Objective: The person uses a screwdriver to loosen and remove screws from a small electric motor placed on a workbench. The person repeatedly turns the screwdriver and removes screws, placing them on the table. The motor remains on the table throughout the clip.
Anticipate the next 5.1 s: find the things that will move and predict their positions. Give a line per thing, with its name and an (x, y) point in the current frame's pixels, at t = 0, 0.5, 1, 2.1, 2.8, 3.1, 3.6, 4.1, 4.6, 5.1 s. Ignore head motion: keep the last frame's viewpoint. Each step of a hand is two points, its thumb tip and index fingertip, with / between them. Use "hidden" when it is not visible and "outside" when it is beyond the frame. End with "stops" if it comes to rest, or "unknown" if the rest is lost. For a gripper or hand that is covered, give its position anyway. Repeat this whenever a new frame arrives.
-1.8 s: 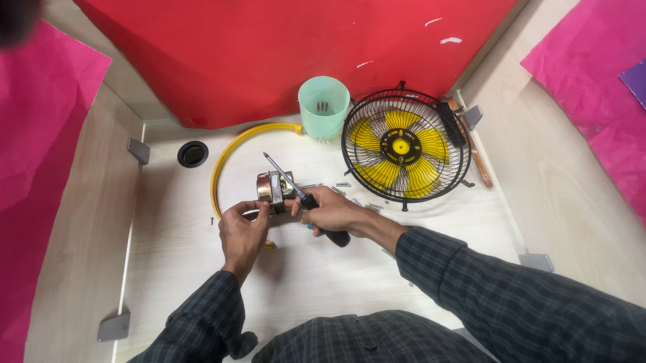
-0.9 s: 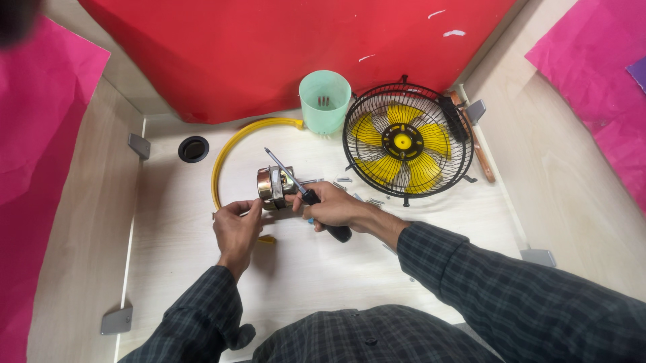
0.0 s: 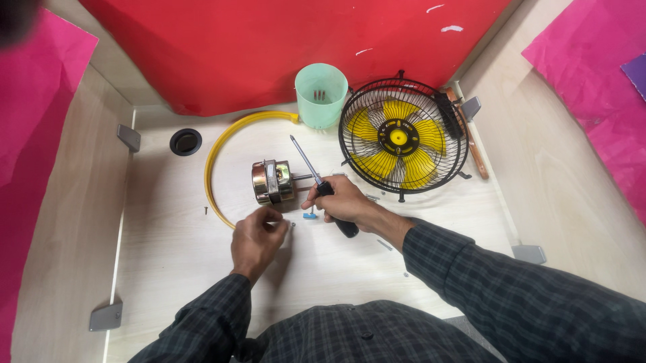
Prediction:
black-handled Phillips screwdriver: (322, 186) (318, 181) (334, 197) stops
left hand: (285, 224)/(281, 219) (268, 200)/(263, 200) (281, 202)/(263, 196) (276, 202)/(263, 190) (275, 202)/(264, 189) (277, 206)/(265, 192) (278, 204)/(265, 192) (277, 204)/(264, 192) (259, 195)/(257, 189) (265, 195)/(264, 193)
right hand: (318, 203)/(310, 202) (304, 199)/(304, 193) (341, 207)/(339, 203) (339, 208)/(330, 197) (347, 207)/(341, 196) (343, 209)/(338, 193) (346, 205)/(339, 192) stops

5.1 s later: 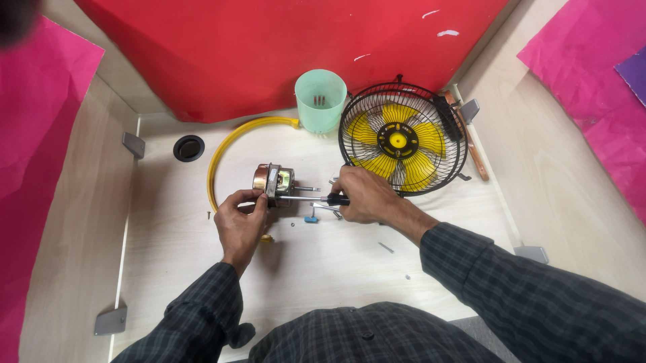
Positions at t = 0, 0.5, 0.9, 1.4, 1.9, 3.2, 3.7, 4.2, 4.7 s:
black-handled Phillips screwdriver: (330, 199) (331, 199) (330, 202) (330, 205) (331, 198) (302, 193) stops
right hand: (347, 209)/(338, 195) (350, 212)/(340, 197) (348, 216)/(341, 203) (338, 216)/(338, 207) (350, 207)/(337, 192) (309, 215)/(299, 212) (306, 215)/(296, 212) (306, 220)/(294, 216) (306, 220)/(293, 216)

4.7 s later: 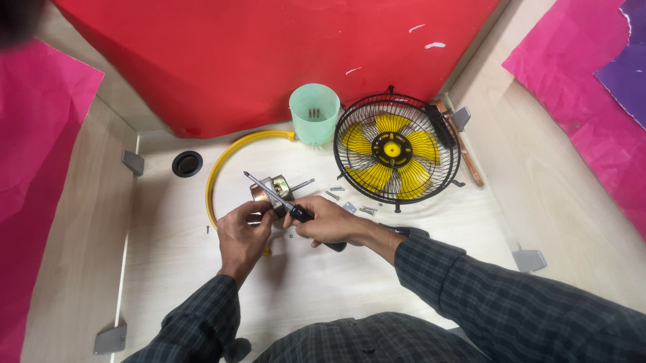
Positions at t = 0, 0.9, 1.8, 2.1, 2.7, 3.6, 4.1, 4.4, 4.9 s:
black-handled Phillips screwdriver: (294, 209) (294, 208) (296, 211) (294, 210) (327, 206) stops
right hand: (301, 231)/(288, 228) (297, 228)/(287, 226) (302, 232)/(288, 227) (301, 231)/(289, 226) (330, 222)/(331, 207) (332, 222)/(328, 209) (333, 220)/(328, 208) stops

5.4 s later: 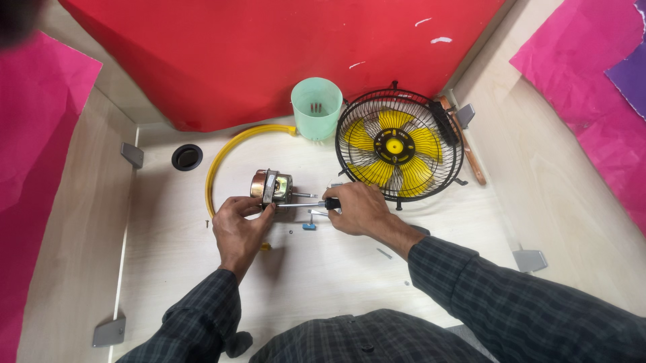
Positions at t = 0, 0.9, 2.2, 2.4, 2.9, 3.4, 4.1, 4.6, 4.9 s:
black-handled Phillips screwdriver: (327, 204) (322, 197) (306, 192) (306, 192) (306, 191) (305, 191) (303, 194) (304, 189) (309, 189)
right hand: (337, 215)/(329, 205) (320, 211)/(316, 208) (305, 214)/(289, 206) (305, 216)/(288, 205) (306, 215)/(288, 205) (304, 214)/(287, 203) (303, 216)/(284, 207) (303, 214)/(284, 203) (308, 210)/(290, 203)

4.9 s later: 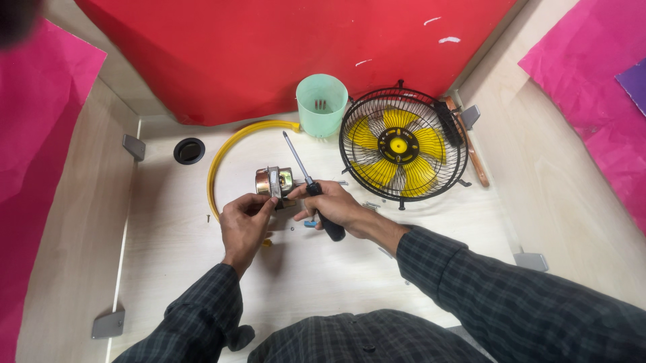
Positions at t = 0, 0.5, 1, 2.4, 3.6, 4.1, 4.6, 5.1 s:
black-handled Phillips screwdriver: (312, 186) (337, 197) (333, 198) (331, 200) (328, 199) (333, 202) (310, 194) (310, 195)
left hand: (276, 201)/(271, 199) (290, 202)/(271, 186) (279, 203)/(270, 193) (275, 207)/(265, 194) (276, 205)/(262, 194) (278, 206)/(263, 194) (281, 202)/(266, 197) (282, 202)/(266, 195)
right hand: (310, 206)/(292, 199) (337, 214)/(341, 213) (340, 212)/(341, 206) (345, 214)/(340, 206) (338, 211)/(342, 208) (334, 214)/(343, 210) (303, 208)/(297, 192) (297, 209)/(294, 204)

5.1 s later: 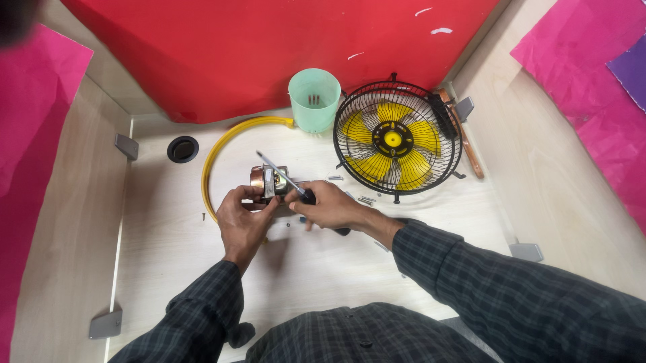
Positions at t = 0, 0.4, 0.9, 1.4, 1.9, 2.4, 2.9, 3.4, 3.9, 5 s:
black-handled Phillips screwdriver: (305, 194) (318, 208) (321, 207) (318, 209) (319, 213) (330, 213) (306, 193) (306, 188) (314, 184) (323, 201)
left hand: (277, 201)/(262, 194) (275, 204)/(258, 194) (271, 206)/(259, 194) (270, 206)/(260, 194) (269, 204)/(258, 194) (272, 208)/(257, 194) (280, 205)/(267, 200) (281, 203)/(267, 204) (282, 206)/(270, 202) (256, 191)/(242, 195)
right hand: (292, 207)/(290, 203) (307, 224)/(324, 224) (321, 219)/(322, 218) (318, 220)/(320, 221) (330, 225)/(325, 213) (331, 225)/(340, 220) (294, 207)/(291, 204) (288, 196)/(291, 204) (294, 195)/(296, 200) (309, 210)/(306, 209)

